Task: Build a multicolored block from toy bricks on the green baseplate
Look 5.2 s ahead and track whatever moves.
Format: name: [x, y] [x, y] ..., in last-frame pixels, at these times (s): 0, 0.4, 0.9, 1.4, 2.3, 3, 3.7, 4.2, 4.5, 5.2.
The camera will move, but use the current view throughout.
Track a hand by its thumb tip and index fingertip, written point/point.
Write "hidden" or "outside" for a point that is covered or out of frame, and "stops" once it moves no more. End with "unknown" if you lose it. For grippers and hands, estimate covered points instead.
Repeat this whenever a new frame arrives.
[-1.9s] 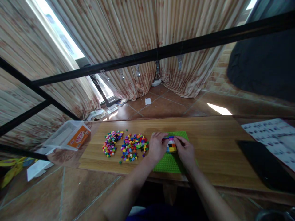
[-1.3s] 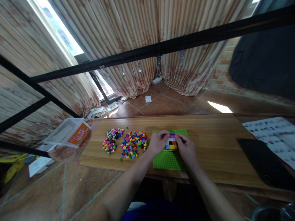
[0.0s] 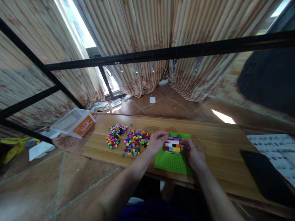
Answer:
pink brick: hidden hidden hidden hidden hidden [152, 154] [179, 143] stops
left hand: [168, 136]/[168, 136] [130, 151]/[126, 143] [140, 155]/[129, 141] [122, 141]/[123, 135] [121, 141]/[124, 136] [123, 140]/[125, 136] stops
right hand: [188, 139]/[182, 141] [185, 145]/[183, 144] [148, 150]/[149, 146] [138, 149]/[138, 145] [133, 147]/[133, 147] [154, 155]/[152, 154] [177, 142]/[179, 142] [176, 144]/[181, 146] [178, 144]/[182, 149] [178, 143]/[181, 149]

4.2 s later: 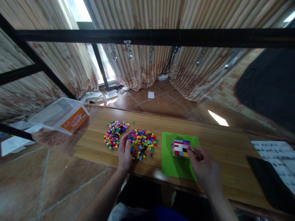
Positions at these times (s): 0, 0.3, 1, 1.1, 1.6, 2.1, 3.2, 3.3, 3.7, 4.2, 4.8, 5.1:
left hand: [128, 140]/[130, 135] [128, 140]/[130, 135] [128, 140]/[130, 135] [129, 140]/[130, 135] [129, 140]/[130, 135] [132, 142]/[129, 136] [187, 144]/[189, 142] stops

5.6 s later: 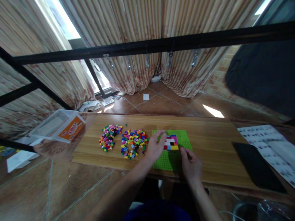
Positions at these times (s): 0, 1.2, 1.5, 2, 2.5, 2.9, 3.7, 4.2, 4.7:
green baseplate with multicolored brick block: [171, 149] [179, 148] [177, 150] [171, 151] stops
light blue brick: hidden hidden hidden hidden hidden hidden hidden [155, 156] [173, 153]
left hand: [165, 135]/[167, 133] [150, 161]/[153, 161] [150, 161]/[152, 160] [150, 161]/[153, 160] [121, 157]/[125, 156] [89, 149]/[89, 145] [95, 143]/[98, 140] stops
right hand: [182, 149]/[179, 150] [173, 149]/[184, 133] [183, 157]/[176, 136] [175, 157]/[173, 137] [172, 155]/[175, 137] [164, 155]/[166, 144] [131, 148]/[130, 146] [155, 157]/[155, 154] [175, 155]/[175, 152]

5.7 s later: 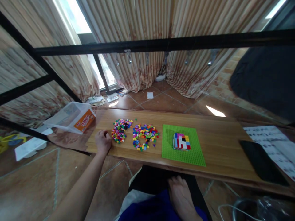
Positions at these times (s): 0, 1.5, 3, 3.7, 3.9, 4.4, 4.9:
light blue brick: hidden [162, 162] [151, 148] stops
left hand: [107, 134]/[108, 132] [150, 146]/[138, 133] [141, 129]/[138, 124] [144, 127]/[141, 127] [132, 128]/[132, 125] [121, 129]/[124, 128] [125, 130]/[126, 129]
right hand: [173, 186]/[168, 185] [162, 165]/[160, 162] [151, 150]/[150, 148] stops

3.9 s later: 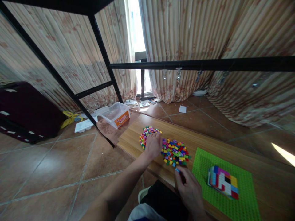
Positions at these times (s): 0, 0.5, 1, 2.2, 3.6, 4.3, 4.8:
light blue brick: [177, 170] [177, 170] [177, 170] [178, 170] [226, 186] [228, 174] [225, 172]
small yellow brick: hidden hidden hidden hidden [204, 168] [199, 173] hidden
left hand: [161, 138]/[162, 136] [150, 136]/[153, 136] [154, 137]/[154, 137] [161, 132]/[161, 133] [206, 170]/[204, 164] [203, 171]/[201, 170] [210, 175]/[215, 171]
right hand: [176, 173]/[175, 169] [177, 173]/[175, 170] [177, 172]/[175, 169] [177, 172]/[175, 169] [225, 191]/[222, 183] [230, 176]/[225, 171] [228, 176]/[226, 169]

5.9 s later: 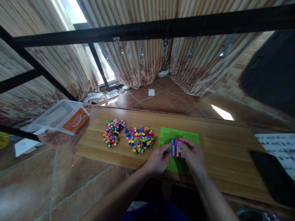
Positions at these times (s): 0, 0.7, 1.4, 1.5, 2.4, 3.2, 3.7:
small yellow brick: hidden [175, 180] [183, 187] [182, 185] [187, 146] [183, 145] [194, 148]
left hand: [171, 156]/[175, 146] [178, 187]/[175, 171] [182, 190]/[182, 190] [181, 189]/[182, 191] [142, 143]/[145, 139] [142, 146]/[145, 141] [142, 146]/[145, 142]
right hand: [178, 141]/[179, 139] [176, 185]/[171, 174] [183, 194]/[180, 185] [182, 193]/[179, 185] [189, 147]/[188, 144] [183, 147]/[181, 143] [194, 150]/[192, 143]

